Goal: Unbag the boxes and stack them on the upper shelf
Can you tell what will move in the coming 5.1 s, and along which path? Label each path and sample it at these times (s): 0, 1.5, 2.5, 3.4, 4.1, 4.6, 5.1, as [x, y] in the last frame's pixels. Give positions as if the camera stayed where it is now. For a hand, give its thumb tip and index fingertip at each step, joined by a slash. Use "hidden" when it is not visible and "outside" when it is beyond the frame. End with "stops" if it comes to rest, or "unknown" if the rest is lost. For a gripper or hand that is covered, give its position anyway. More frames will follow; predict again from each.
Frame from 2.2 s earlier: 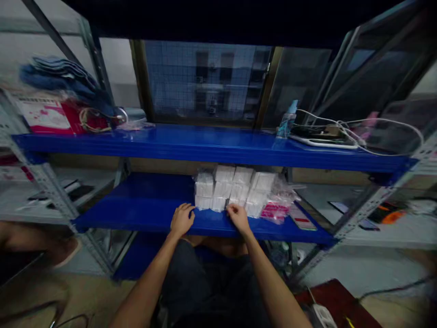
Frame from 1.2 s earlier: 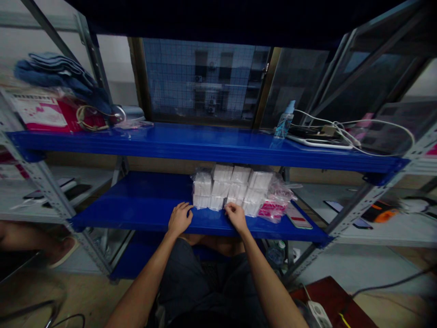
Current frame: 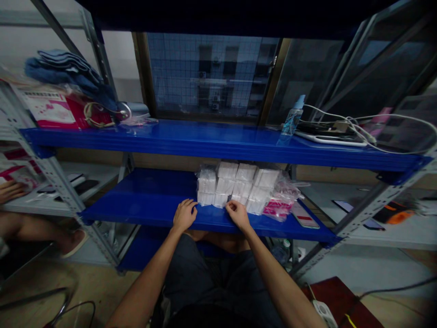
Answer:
bundle of white and blue boxes: [207, 181] [216, 210] [217, 208] [215, 208] [216, 208] [217, 195] [281, 102]
clear plastic bag: [207, 178] [215, 208] [216, 202] [214, 213] [216, 217] [214, 216] [218, 217]
left hand: [195, 208]/[198, 203] [205, 201]/[209, 196] [201, 180]/[201, 181] [198, 219]/[203, 201] [205, 220]/[205, 196] [207, 217]/[203, 196] [229, 184]/[239, 175]
right hand: [226, 204]/[226, 209] [222, 217]/[218, 201] [235, 194]/[233, 190] [232, 220]/[227, 200] [226, 219]/[222, 197] [228, 208]/[225, 185] [289, 131]/[327, 82]

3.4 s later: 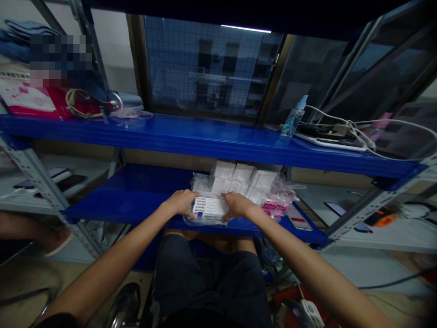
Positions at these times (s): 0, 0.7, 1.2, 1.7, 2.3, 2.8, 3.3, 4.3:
bundle of white and blue boxes: [210, 208] [211, 208] [212, 195] [286, 100] [267, 122] [264, 118] [268, 123] [268, 123]
clear plastic bag: [208, 214] [210, 218] [208, 217] [213, 222] [213, 222] [213, 222] [206, 216] [202, 219]
left hand: [192, 220]/[198, 201] [199, 221]/[200, 195] [201, 218]/[198, 196] [227, 186]/[238, 177] [268, 141]/[261, 140] [265, 152]/[268, 152] [189, 205]/[186, 203] [187, 209]/[188, 197]
right hand: [227, 221]/[222, 200] [220, 221]/[217, 197] [223, 210]/[222, 185] [297, 131]/[343, 78] [265, 116]/[280, 108] [272, 119]/[268, 102] [229, 205]/[232, 200] [220, 232]/[228, 232]

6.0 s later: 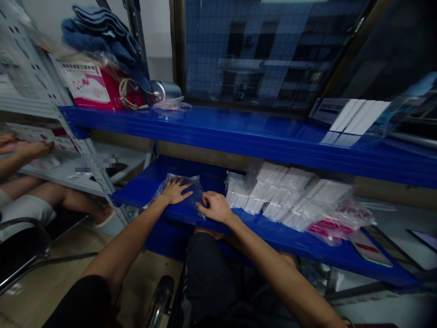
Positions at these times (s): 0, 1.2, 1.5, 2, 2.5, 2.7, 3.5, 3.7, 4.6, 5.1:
bundle of white and blue boxes: [236, 191] [236, 206] [260, 225] [256, 221] [258, 220] [259, 223] [254, 217] [252, 217] [259, 203] outside
clear plastic bag: [236, 189] [237, 207] [261, 225] [259, 220] [261, 219] [262, 223] [256, 229] [255, 232] [254, 223] [289, 240]
left hand: [192, 192]/[192, 183] [231, 198]/[236, 194] [253, 216]/[258, 210] [249, 202]/[246, 203] [265, 203]/[263, 205] [254, 216]/[259, 211] [239, 230]/[242, 207] [242, 231]/[241, 211] [241, 225]/[239, 193] [328, 181]/[341, 177]
right hand: [198, 203]/[201, 203] [245, 226]/[231, 209] [274, 222]/[267, 211] [294, 218]/[289, 219] [280, 216]/[268, 213] [282, 212]/[270, 214] [276, 238]/[273, 213] [270, 239]/[268, 217] [280, 226]/[277, 196] outside

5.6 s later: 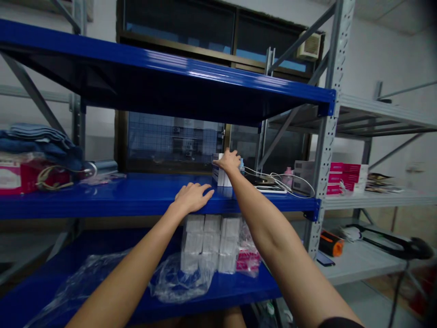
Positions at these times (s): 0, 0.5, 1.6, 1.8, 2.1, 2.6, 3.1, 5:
clear plastic bag: [181, 278] [181, 278] [181, 278] [180, 276] [173, 281] [147, 277] [146, 282] [94, 280]
bundle of white and blue boxes: [195, 223] [195, 223] [195, 223] [195, 223] [195, 223] [195, 223] [195, 223] [175, 222]
clear plastic bag: [195, 221] [195, 221] [195, 221] [195, 221] [195, 221] [195, 221] [195, 221] [174, 223]
left hand: [213, 191]/[211, 187] [213, 191]/[210, 188] [182, 244]/[186, 241] [160, 267]/[159, 264] [146, 277]/[150, 267] [124, 309]/[132, 290] [150, 282]/[146, 262] [177, 238]/[158, 215]
right hand: [214, 161]/[227, 150] [218, 170]/[231, 152] [205, 220]/[206, 219] [203, 258]/[210, 256] [198, 270]/[191, 261] [181, 302]/[170, 294] [152, 274]/[158, 257] [180, 227]/[179, 216]

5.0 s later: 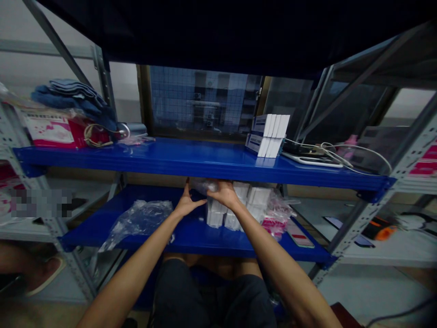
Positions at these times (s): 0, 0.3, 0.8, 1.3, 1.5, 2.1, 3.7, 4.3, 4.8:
bundle of white and blue boxes: [204, 186] [211, 221] [216, 234] [215, 233] [212, 233] [214, 231] [305, 115] [269, 104] [271, 104]
clear plastic bag: [203, 186] [211, 221] [216, 233] [216, 232] [213, 236] [214, 244] stops
left hand: [205, 200]/[187, 178] [205, 236]/[205, 209] [218, 230]/[216, 226] [216, 221]/[209, 229] [202, 235]/[206, 233] [203, 244]/[203, 221] [245, 164]/[246, 159] [250, 160]/[241, 162] [249, 161]/[240, 163]
right hand: [208, 190]/[207, 181] [220, 232]/[215, 218] [226, 228]/[222, 224] [225, 222]/[224, 225] [225, 235]/[221, 236] [229, 247]/[225, 225] [305, 144]/[330, 111] [269, 92]/[284, 86] [264, 111]/[288, 85]

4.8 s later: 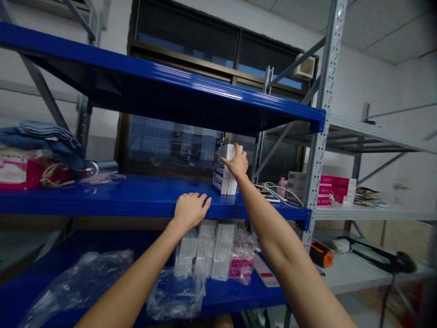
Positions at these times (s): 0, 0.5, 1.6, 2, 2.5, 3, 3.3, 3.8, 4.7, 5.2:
clear plastic bag: [175, 292] [175, 292] [161, 243] [154, 292] [146, 278] [99, 274] [100, 278] [99, 278] [90, 278] [90, 278]
bagged bundle of white boxes: [188, 246] [188, 246] [188, 246] [188, 246] [188, 246] [188, 246] [188, 246] [188, 246] [179, 238] [181, 282]
left hand: [211, 199]/[205, 201] [211, 199]/[206, 200] [120, 275]/[134, 252] [144, 275]/[142, 268] [136, 248]/[141, 242] [82, 267]/[90, 245] [105, 277]/[110, 254] [100, 285]/[103, 260] [158, 242]/[158, 230] [178, 277]/[185, 266]
right hand: [223, 159]/[236, 144] [223, 161]/[237, 144] [195, 274]/[181, 253] [180, 297]/[182, 288] [175, 261]/[172, 258] [121, 269]/[125, 254] [102, 274]/[110, 253] [105, 277]/[116, 260] [178, 241]/[177, 225] [188, 298]/[181, 269]

